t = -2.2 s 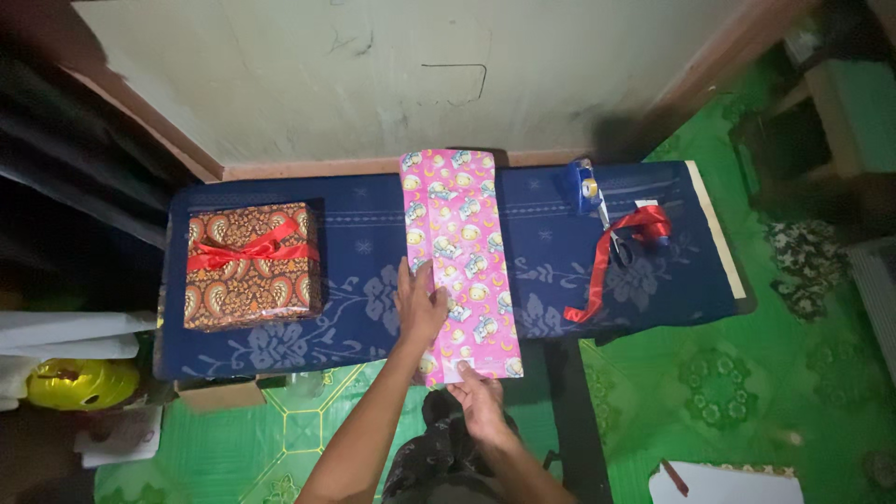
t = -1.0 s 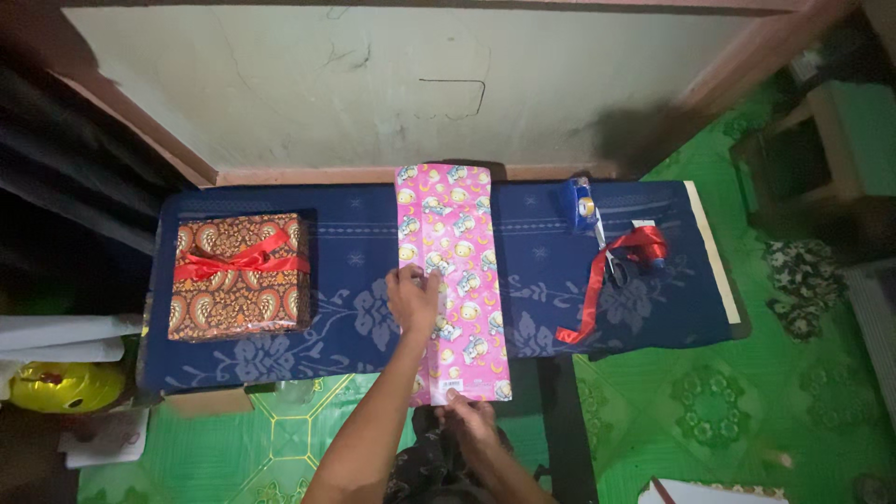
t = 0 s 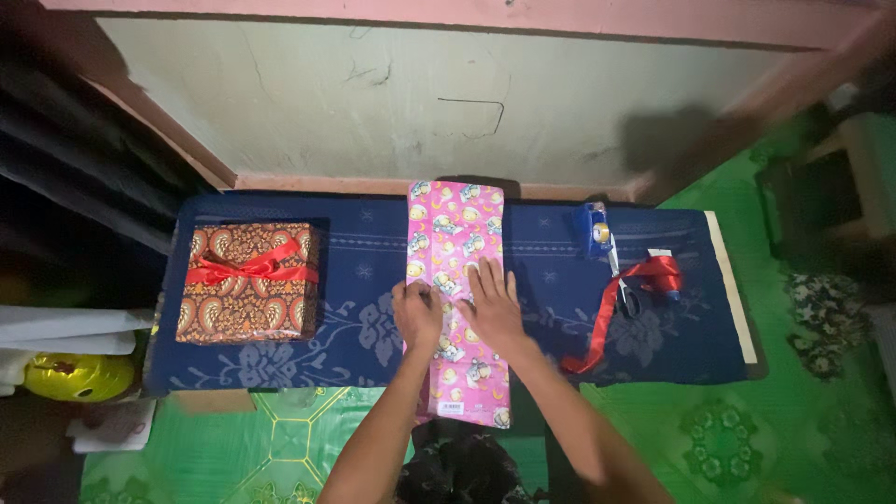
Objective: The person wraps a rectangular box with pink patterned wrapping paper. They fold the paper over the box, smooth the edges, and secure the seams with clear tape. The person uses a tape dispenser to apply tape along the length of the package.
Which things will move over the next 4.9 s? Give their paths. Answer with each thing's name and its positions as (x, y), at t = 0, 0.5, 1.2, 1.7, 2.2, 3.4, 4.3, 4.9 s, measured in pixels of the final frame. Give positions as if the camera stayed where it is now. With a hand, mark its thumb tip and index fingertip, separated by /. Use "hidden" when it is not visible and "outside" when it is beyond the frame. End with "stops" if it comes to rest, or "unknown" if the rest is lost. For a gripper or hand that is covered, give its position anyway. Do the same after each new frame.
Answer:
left hand: (435, 290)/(426, 291) (439, 289)/(414, 266) (442, 297)/(429, 263) stops
right hand: (459, 303)/(473, 267) (434, 270)/(447, 237) (426, 255)/(427, 224) (458, 209)/(466, 186) (456, 181)/(462, 189) (452, 177)/(454, 167) (435, 259)/(442, 229) (442, 254)/(446, 234)

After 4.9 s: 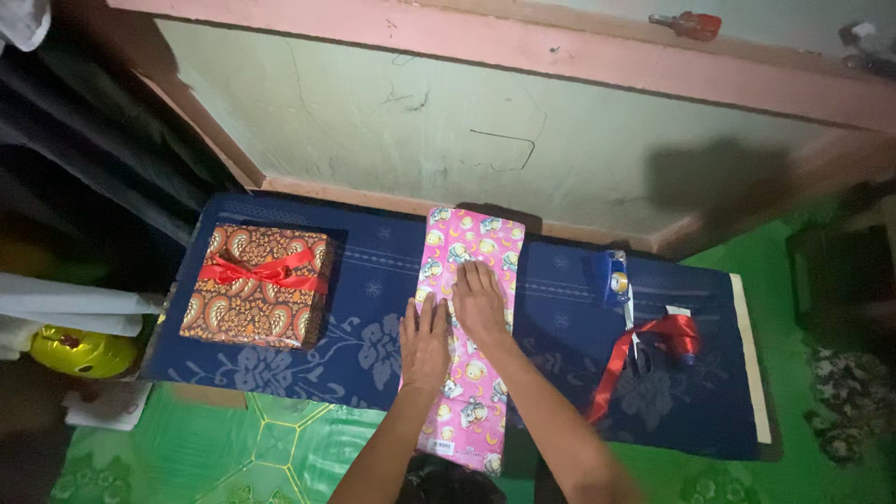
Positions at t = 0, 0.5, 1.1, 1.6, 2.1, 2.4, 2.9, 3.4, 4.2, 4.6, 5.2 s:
left hand: (446, 331)/(441, 302) (446, 330)/(441, 303) (447, 329)/(441, 302) (428, 323)/(410, 298) (428, 324)/(413, 294) (426, 325)/(429, 294) (443, 329)/(426, 290) (434, 333)/(425, 289) (427, 334)/(424, 291) (438, 329)/(426, 290) (442, 332)/(431, 292)
right hand: (454, 287)/(461, 267) (450, 281)/(464, 253) (451, 300)/(462, 269) (449, 334)/(455, 302) (446, 340)/(449, 306) (444, 340)/(448, 306) (444, 340)/(447, 306) (445, 313)/(460, 279) (434, 322)/(437, 295) (487, 327)/(490, 311) (605, 306)/(628, 301)

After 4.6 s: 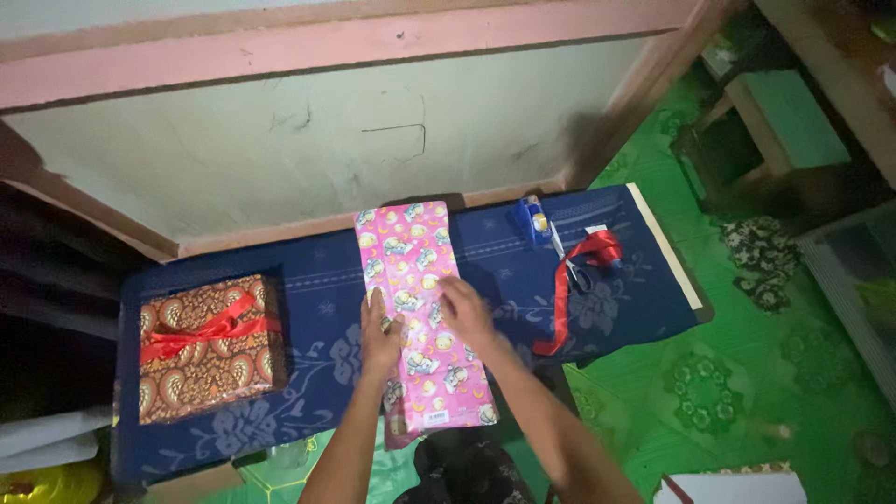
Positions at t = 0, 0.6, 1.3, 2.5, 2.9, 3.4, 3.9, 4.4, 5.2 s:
blue tape dispenser: (535, 220) (543, 221) (543, 221) (512, 261) (506, 266) stops
left hand: (400, 318)/(376, 288) (404, 318)/(380, 287) (408, 319)/(384, 290) (406, 322)/(380, 296) (406, 335)/(414, 296) (413, 335)/(409, 306) (428, 334)/(410, 304) stops
right hand: (442, 298)/(439, 283) (539, 246)/(556, 235) (541, 244)/(558, 238) (505, 284)/(521, 284) (500, 292)/(517, 288) (514, 280)/(510, 279) (506, 280)/(509, 279) (511, 285)/(515, 286) (510, 284)/(511, 291)

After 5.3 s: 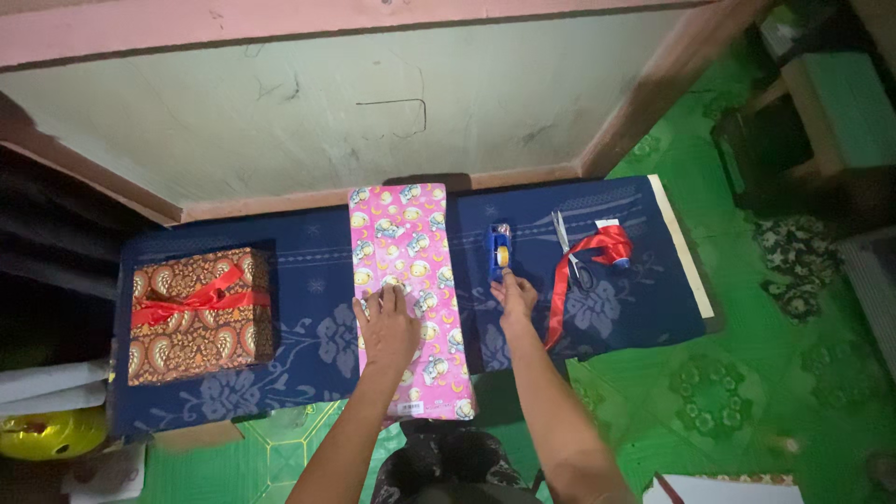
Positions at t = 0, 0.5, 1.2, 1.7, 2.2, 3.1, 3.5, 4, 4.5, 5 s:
left hand: (411, 319)/(394, 286) (411, 320)/(394, 286) (411, 319)/(395, 286) (402, 310)/(394, 290) (404, 306)/(348, 304) (386, 293)/(364, 303) stops
right hand: (506, 270)/(505, 277) (505, 279)/(505, 279) (499, 281)/(501, 282) (497, 286)/(496, 286) (416, 272)/(418, 270) (384, 286)/(372, 270) (380, 283)/(373, 271) (380, 276)/(376, 276) (380, 276)/(362, 272) (374, 282)/(367, 270)

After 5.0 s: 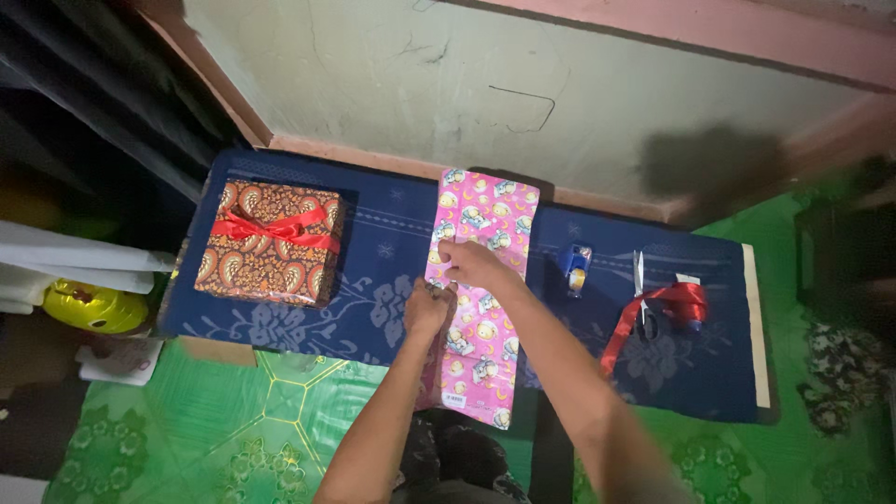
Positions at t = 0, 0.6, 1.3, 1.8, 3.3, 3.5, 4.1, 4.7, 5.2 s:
left hand: (455, 287)/(427, 284) (456, 288)/(429, 288) (455, 290)/(425, 287) (460, 292)/(432, 262) (519, 327)/(505, 287) stops
right hand: (449, 273)/(446, 259) (455, 275)/(460, 247) (472, 272)/(485, 249) (580, 273)/(580, 273) (571, 292)/(570, 291) (573, 293)/(571, 294) (569, 303)/(569, 304) (565, 297)/(563, 303) (560, 303)/(561, 301)

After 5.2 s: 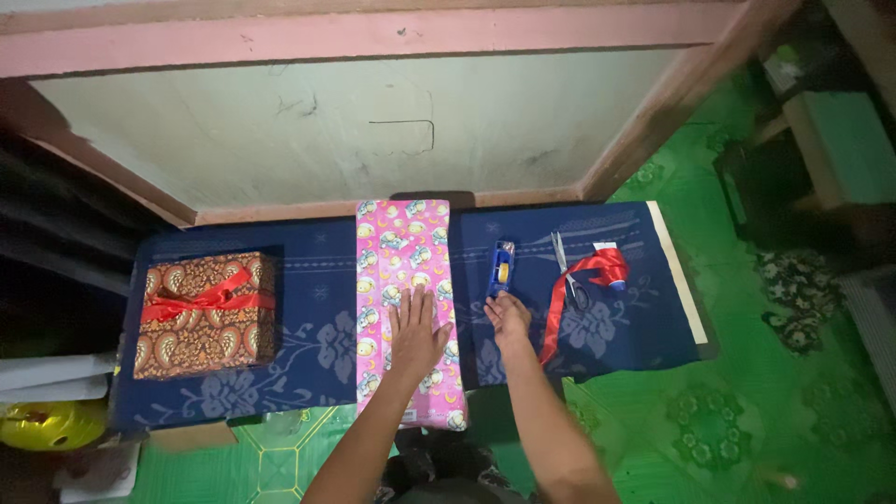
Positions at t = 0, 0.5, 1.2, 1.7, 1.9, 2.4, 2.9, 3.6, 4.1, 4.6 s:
left hand: (449, 325)/(428, 293) (449, 325)/(427, 291) (424, 298)/(398, 269) (414, 285)/(386, 254) (415, 283)/(386, 249) (403, 275)/(382, 241) (400, 274)/(374, 231) (397, 276)/(367, 241) (401, 281)/(370, 259) (397, 280)/(378, 252)
right hand: (500, 295)/(501, 293) (500, 295)/(499, 294) (500, 296)/(501, 293) (501, 304)/(501, 302) (498, 306)/(498, 303) (454, 267)/(456, 265) (409, 279)/(410, 273) (401, 270)/(401, 267) (402, 267)/(401, 264) (398, 261)/(397, 255)

